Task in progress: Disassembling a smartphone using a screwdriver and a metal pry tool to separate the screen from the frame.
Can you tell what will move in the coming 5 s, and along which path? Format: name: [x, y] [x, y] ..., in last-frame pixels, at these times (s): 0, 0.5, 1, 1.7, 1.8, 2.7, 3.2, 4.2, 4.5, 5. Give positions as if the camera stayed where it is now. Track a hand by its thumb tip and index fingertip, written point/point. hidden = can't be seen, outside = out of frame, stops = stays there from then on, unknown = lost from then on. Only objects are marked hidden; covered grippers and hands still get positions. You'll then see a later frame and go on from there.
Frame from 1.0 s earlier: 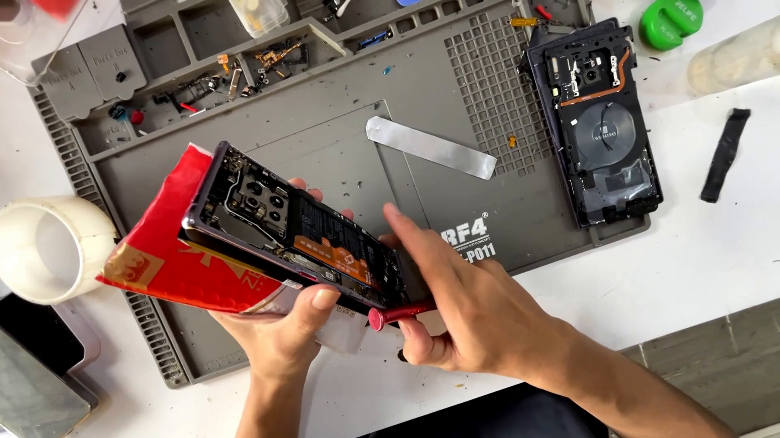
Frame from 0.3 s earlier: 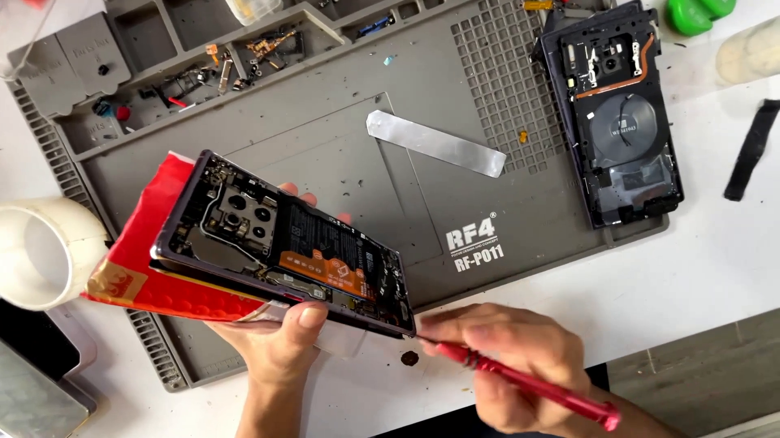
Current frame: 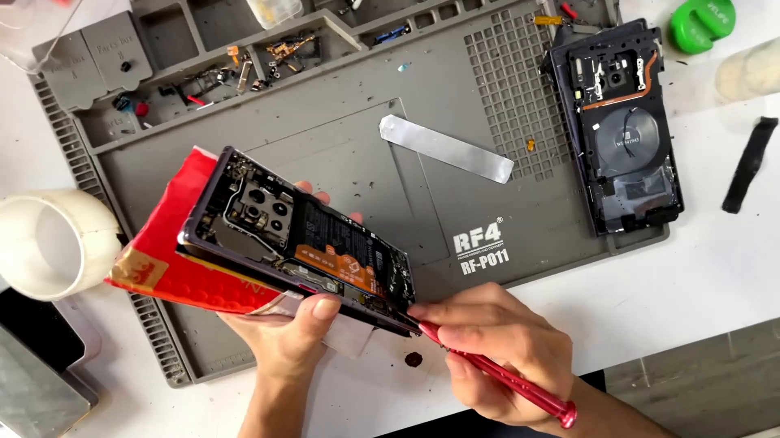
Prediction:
phone frame with exposed battery and cameras: [302, 243] [300, 244] [298, 243] [297, 243] [293, 240] [302, 242] [306, 252] [355, 230] stops
red bubble-padded sleeve: [171, 253] [168, 253] [167, 252] [169, 256] [166, 253] [172, 248] [176, 260] [195, 253] stops
red precision screwdriver: [490, 367] [481, 368] [470, 377] [476, 367] [484, 357] [523, 356] [455, 294] [479, 281] stops
left hand: [330, 295]/[242, 198] [328, 295]/[259, 201] [329, 295]/[256, 201] [331, 296]/[245, 201] [328, 295]/[244, 200] [309, 295]/[263, 190] [316, 327]/[264, 197] [300, 314]/[281, 213] [286, 312]/[277, 217] [283, 309]/[280, 221]
right hand: [454, 349]/[451, 336] [447, 345]/[428, 326] [432, 357]/[416, 331] [434, 342]/[412, 329] [439, 339]/[412, 319] [493, 344]/[453, 319] [384, 361]/[450, 312] [436, 318]/[473, 298] [441, 322]/[476, 291] [432, 330]/[475, 294]

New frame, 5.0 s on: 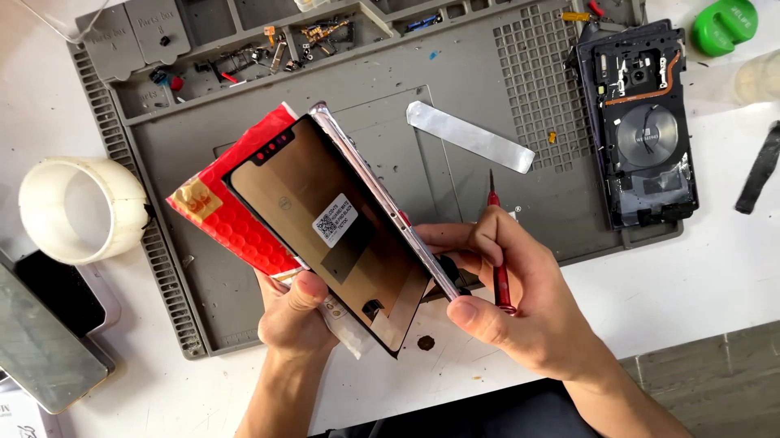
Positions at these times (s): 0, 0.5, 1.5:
phone frame with exposed battery and cameras: [385, 207] [411, 226] [414, 193]
phone screen with copper-colored back: [325, 234] [341, 241] [244, 297]
red bubble-padded sleeve: [229, 217] [249, 210] [148, 274]
red precision screwdriver: [498, 255] [496, 264] [524, 257]
left hand: [311, 278]/[308, 196] [317, 262]/[324, 206] [212, 286]/[251, 230]
right hand: [456, 303]/[495, 274] [448, 331]/[502, 269] [420, 285]/[512, 288]

